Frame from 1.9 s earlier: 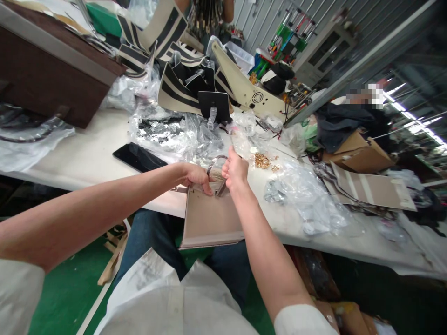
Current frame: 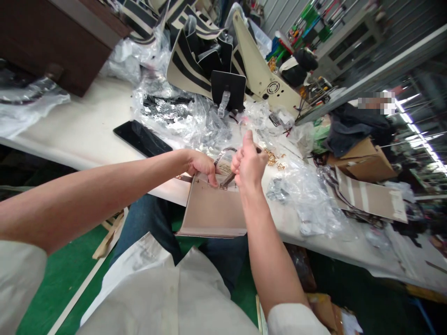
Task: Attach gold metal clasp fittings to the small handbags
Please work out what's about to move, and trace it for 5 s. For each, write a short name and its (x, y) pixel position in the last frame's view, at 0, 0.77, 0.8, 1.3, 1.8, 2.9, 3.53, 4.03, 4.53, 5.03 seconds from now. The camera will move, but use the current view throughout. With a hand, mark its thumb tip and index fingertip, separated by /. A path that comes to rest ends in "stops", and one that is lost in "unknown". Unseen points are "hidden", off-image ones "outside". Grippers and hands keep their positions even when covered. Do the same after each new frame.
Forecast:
beige and brown handbag panel with handle: (213, 207) (216, 205) (215, 206) (223, 209) (226, 208) (231, 211) (230, 224) (198, 260) (196, 256) (212, 245)
dark metal hand tool: (230, 178) (241, 183) (239, 184) (261, 183) hidden (265, 178) stops
left hand: (217, 189)/(223, 187) (218, 188)/(223, 187) (219, 188)/(224, 186) (222, 189)/(223, 186) (224, 186)/(225, 186) (231, 199)/(232, 194) (195, 221)/(202, 218) (144, 260)/(169, 239) (140, 252)/(168, 241) (160, 235)/(163, 200)
right hand: (248, 126)/(244, 155) (293, 155)/(269, 182) (290, 156)/(266, 183) (306, 145)/(288, 171) unknown

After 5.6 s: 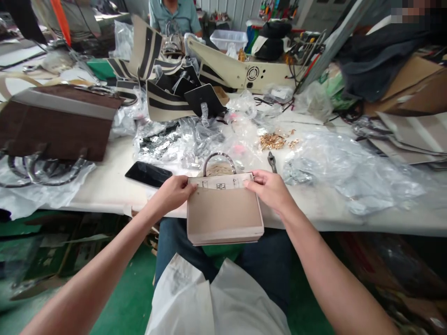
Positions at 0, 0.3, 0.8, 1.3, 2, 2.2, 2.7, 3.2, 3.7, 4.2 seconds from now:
left hand: (197, 185)/(189, 194) (197, 181)/(194, 181) (197, 178)/(201, 174) (199, 180)/(202, 177) (199, 180)/(198, 175) (197, 181)/(201, 179) (194, 183)/(198, 179) stops
right hand: (245, 183)/(243, 178) (244, 181)/(242, 176) (244, 182)/(240, 173) (246, 181)/(242, 169) (247, 180)/(241, 171) (245, 181)/(239, 172) (238, 142)/(230, 140) (229, 150)/(223, 150) (239, 127)/(236, 132) (228, 142)/(225, 144)

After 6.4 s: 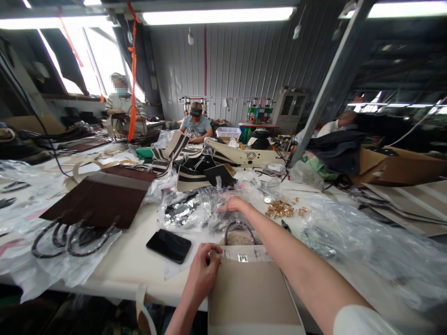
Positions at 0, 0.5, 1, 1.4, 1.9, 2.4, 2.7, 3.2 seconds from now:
beige and brown handbag panel with handle: (251, 292) (252, 291) (251, 294) (251, 301) stops
small silver backing plate: hidden hidden hidden (237, 209) (238, 209) (239, 210) (242, 208) (249, 263)

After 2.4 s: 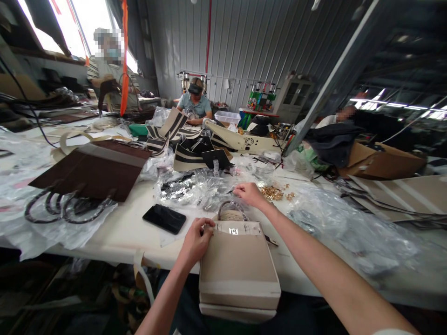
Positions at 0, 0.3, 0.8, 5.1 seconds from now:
small silver backing plate: (233, 191) (236, 189) (239, 234) hidden
left hand: (210, 228)/(213, 227) (211, 228)/(213, 227) (211, 229)/(214, 227) (219, 225)/(216, 224)
right hand: (234, 192)/(234, 194) (235, 190)/(234, 192) (236, 227)/(236, 227) (217, 231)/(214, 229)

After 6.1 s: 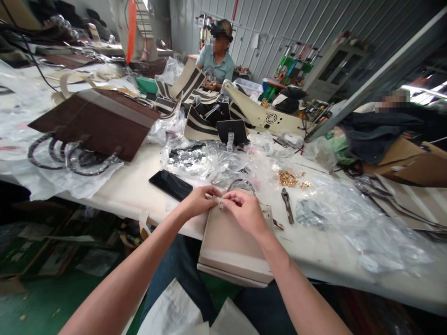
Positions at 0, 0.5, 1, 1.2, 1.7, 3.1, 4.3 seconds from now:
beige and brown handbag panel with handle: (234, 244) (233, 244) (233, 246) (233, 244) (234, 241) (239, 240) (244, 240)
small silver backing plate: hidden hidden hidden hidden hidden (239, 210) (256, 209)
left hand: (218, 203)/(221, 199) (218, 204)/(221, 199) (216, 204)/(220, 199) (217, 204)/(220, 199) (218, 203)/(220, 199) (223, 201)/(217, 196) (256, 213)/(265, 207)
right hand: (223, 201)/(222, 202) (223, 201)/(220, 204) (222, 208)/(221, 203) (222, 208)/(222, 204) (223, 207)/(221, 206) (249, 224)/(239, 226) (269, 219)/(263, 215)

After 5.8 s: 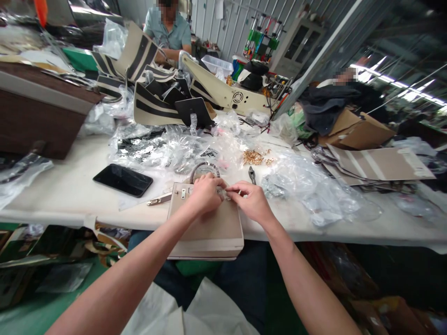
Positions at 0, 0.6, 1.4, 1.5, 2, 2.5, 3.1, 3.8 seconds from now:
dark metal hand tool: (252, 175) (252, 175) (252, 175) (252, 175) (252, 175) (257, 185) (251, 186) (234, 187)
right hand: (228, 193)/(225, 192) (228, 191)/(224, 191) (229, 196)/(226, 194) (230, 196)/(226, 194) (235, 190)/(231, 183) (250, 166)/(252, 168) (252, 160)/(256, 185) (236, 165)/(239, 189)

